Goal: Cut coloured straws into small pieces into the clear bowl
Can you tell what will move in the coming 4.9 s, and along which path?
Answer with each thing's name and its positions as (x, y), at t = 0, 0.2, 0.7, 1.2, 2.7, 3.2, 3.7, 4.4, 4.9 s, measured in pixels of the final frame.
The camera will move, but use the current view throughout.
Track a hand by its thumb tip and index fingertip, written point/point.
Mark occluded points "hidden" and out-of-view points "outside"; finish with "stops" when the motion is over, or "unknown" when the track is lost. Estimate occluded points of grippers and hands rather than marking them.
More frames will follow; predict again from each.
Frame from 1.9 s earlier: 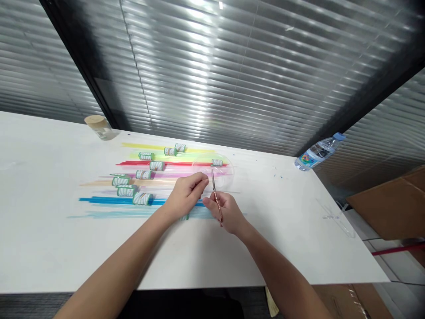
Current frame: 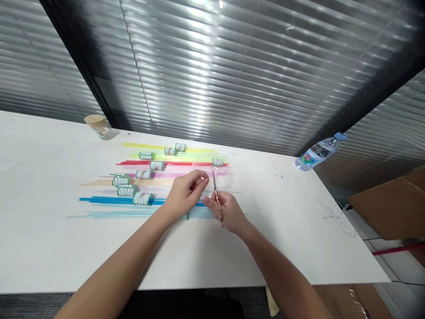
small metal scissors: (216, 193) (216, 194) (215, 194) (215, 193) (218, 191) (227, 186) (246, 176) (237, 169) (236, 170)
clear plastic bowl: (214, 174) (214, 174) (214, 174) (214, 174) (214, 174) (214, 174) (212, 177) (194, 153) (189, 149)
left hand: (207, 180)/(206, 185) (206, 180)/(205, 184) (208, 180)/(207, 186) (210, 181)/(210, 186) (207, 180)/(206, 184) (201, 177)/(203, 179) (196, 171)/(192, 167) (178, 165)/(175, 163) (176, 164)/(172, 162)
right hand: (202, 198)/(218, 210) (201, 198)/(218, 210) (201, 199)/(217, 210) (201, 199)/(217, 210) (206, 192)/(217, 207) (215, 187)/(223, 201) (232, 174)/(240, 185) (237, 174)/(236, 176) (233, 174)/(232, 174)

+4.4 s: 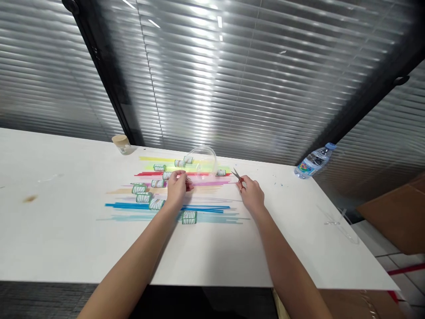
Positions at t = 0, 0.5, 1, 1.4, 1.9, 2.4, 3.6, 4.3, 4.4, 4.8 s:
small metal scissors: (240, 178) (239, 179) (237, 179) (238, 177) (237, 178) (230, 184) (226, 196) (245, 177) (245, 177) (234, 165)
clear plastic bowl: (201, 164) (197, 161) (195, 159) (193, 159) (195, 160) (192, 159) (200, 164) (206, 187) stops
right hand: (239, 183)/(239, 184) (236, 183)/(236, 183) (235, 183)/(235, 181) (238, 183)/(237, 179) (237, 183)/(236, 181) (228, 191)/(230, 193) (224, 206)/(231, 205) (238, 181)/(239, 184) (240, 181)/(240, 183) (231, 170)/(232, 172)

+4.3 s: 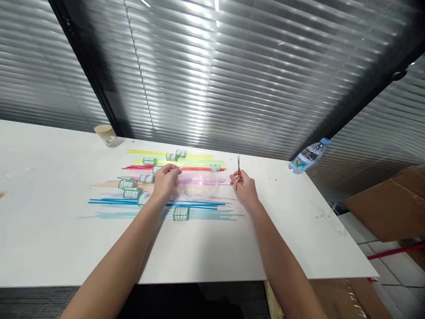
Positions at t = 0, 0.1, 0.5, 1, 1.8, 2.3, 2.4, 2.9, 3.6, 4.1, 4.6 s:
small metal scissors: (239, 172) (240, 172) (228, 160) (227, 164) (267, 166) (264, 162) (252, 164) (229, 170) (234, 169) (235, 170) (240, 170)
clear plastic bowl: (199, 183) (199, 183) (196, 183) (195, 184) (197, 185) (197, 185) (197, 185) (200, 185) (202, 176) (204, 179) (212, 173)
left hand: (180, 172)/(178, 174) (181, 172)/(178, 175) (181, 168)/(178, 173) (178, 166)/(177, 171) (188, 168)/(188, 163) (183, 170)/(183, 161) (184, 175)/(186, 162) (179, 161)/(188, 168) (175, 158)/(175, 168) (188, 168)/(178, 171) (194, 167)/(193, 168)
right hand: (232, 176)/(233, 178) (234, 176)/(234, 178) (225, 164)/(226, 166) (226, 168)/(226, 170) (256, 163)/(262, 166) (249, 164)/(257, 167) (236, 166)/(245, 169) (220, 174)/(228, 178) (225, 169)/(230, 176) (223, 173)/(226, 176) (227, 175)/(234, 181)

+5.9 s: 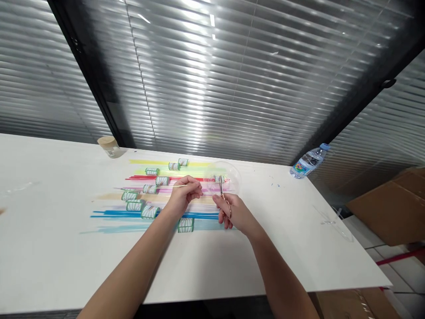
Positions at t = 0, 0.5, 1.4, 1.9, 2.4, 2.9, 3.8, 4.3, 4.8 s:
right hand: (212, 195)/(218, 208) (213, 194)/(220, 207) (214, 192)/(221, 207) (213, 193)/(221, 207) (213, 192)/(223, 207) (217, 187)/(222, 205) (214, 193)/(221, 209) (211, 197)/(226, 210) (210, 196)/(222, 209)

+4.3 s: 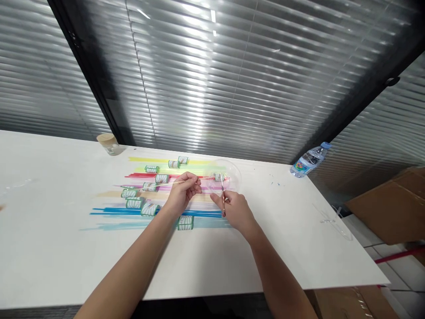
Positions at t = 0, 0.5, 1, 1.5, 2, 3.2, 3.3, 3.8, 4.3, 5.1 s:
right hand: (211, 195)/(226, 208) (209, 194)/(222, 207) (209, 194)/(224, 207) (210, 193)/(221, 207) (214, 189)/(221, 204) (209, 194)/(217, 209) (209, 194)/(217, 208) (209, 193)/(218, 208) (209, 194)/(218, 209) (209, 194)/(221, 212)

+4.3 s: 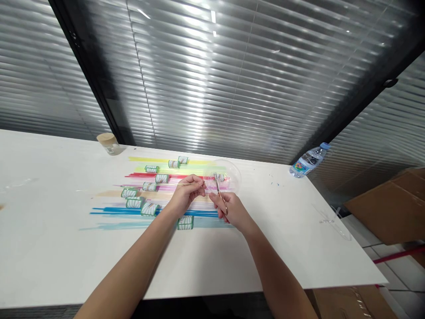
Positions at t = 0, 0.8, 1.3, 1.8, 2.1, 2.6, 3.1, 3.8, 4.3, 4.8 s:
small metal scissors: (219, 193) (218, 192) (218, 194) (218, 193) (217, 193) (223, 190) stops
pale thin straw: (205, 183) (206, 184) (202, 186) (206, 188) (206, 189) (196, 179) stops
left hand: (205, 183)/(200, 186) (205, 183)/(201, 184) (203, 180)/(200, 182) (209, 184)/(204, 186) (209, 184)/(205, 186) (195, 172)/(195, 178) stops
right hand: (209, 193)/(218, 208) (209, 193)/(221, 212) (208, 195)/(218, 210) (207, 195)/(218, 209) (207, 194)/(217, 209) (213, 189)/(219, 204) (217, 185)/(221, 202) (212, 189)/(218, 204) stops

